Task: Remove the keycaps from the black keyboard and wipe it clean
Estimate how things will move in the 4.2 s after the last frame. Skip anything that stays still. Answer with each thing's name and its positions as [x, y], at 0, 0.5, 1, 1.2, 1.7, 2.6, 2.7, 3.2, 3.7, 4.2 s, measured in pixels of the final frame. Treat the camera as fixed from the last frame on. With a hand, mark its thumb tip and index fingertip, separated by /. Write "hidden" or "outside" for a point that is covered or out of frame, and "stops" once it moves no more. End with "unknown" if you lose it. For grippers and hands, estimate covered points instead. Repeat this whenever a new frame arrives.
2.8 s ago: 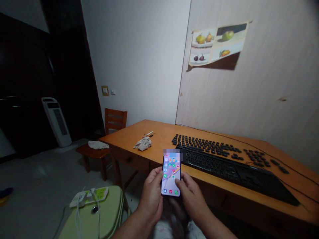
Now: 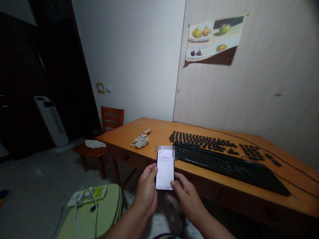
smartphone: [165, 169] [167, 171] [166, 172] [167, 172] [168, 174] [172, 176] [172, 176] [172, 177] stops
left hand: [160, 167]/[160, 164] [161, 169]/[161, 166] [161, 169]/[161, 167] [161, 169]/[161, 167] [163, 171]/[163, 168] [166, 173]/[166, 171] [166, 173]/[166, 171] [167, 174]/[166, 172] stops
right hand: [172, 181]/[167, 174] [171, 182]/[167, 175] [171, 181]/[167, 174] [172, 181]/[168, 173] [171, 183]/[171, 174] [172, 182]/[173, 180] [172, 182]/[173, 181] [175, 180]/[175, 175] stops

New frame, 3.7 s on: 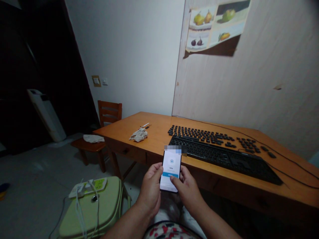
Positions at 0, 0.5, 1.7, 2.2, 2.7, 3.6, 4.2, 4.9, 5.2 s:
right hand: [171, 177]/[172, 167] [171, 175]/[172, 168] [182, 160]/[186, 147] [181, 160]/[184, 149] [181, 160]/[184, 151] [181, 158]/[186, 152] [177, 169]/[174, 173] stops

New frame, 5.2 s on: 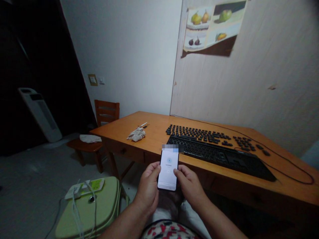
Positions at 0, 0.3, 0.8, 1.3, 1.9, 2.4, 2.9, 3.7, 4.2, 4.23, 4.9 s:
right hand: [174, 169]/[172, 173] [174, 170]/[173, 174] [171, 172]/[171, 170] [171, 172]/[172, 170] [172, 172]/[171, 171] [172, 174]/[167, 171] [171, 174]/[166, 172] [171, 173]/[167, 171] [172, 174]/[168, 170] [172, 174]/[168, 170] [174, 171]/[170, 165]

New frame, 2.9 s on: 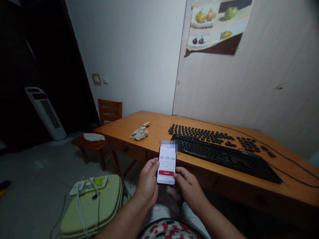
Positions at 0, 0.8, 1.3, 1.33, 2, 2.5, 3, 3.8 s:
smartphone: [167, 164] [168, 164] [169, 165] [169, 165] [170, 167] [172, 168] stops
left hand: [162, 161]/[162, 159] [163, 161]/[163, 160] [164, 162]/[164, 160] [164, 162]/[164, 160] [165, 164]/[165, 162] [166, 164]/[167, 162] [168, 166]/[169, 165] [169, 164]/[168, 162]
right hand: [173, 173]/[169, 171] [174, 172]/[170, 170] [175, 173]/[171, 169] [175, 173]/[171, 169] [177, 170]/[172, 164] [182, 167]/[177, 160] [186, 162]/[186, 152] [182, 169]/[177, 160]

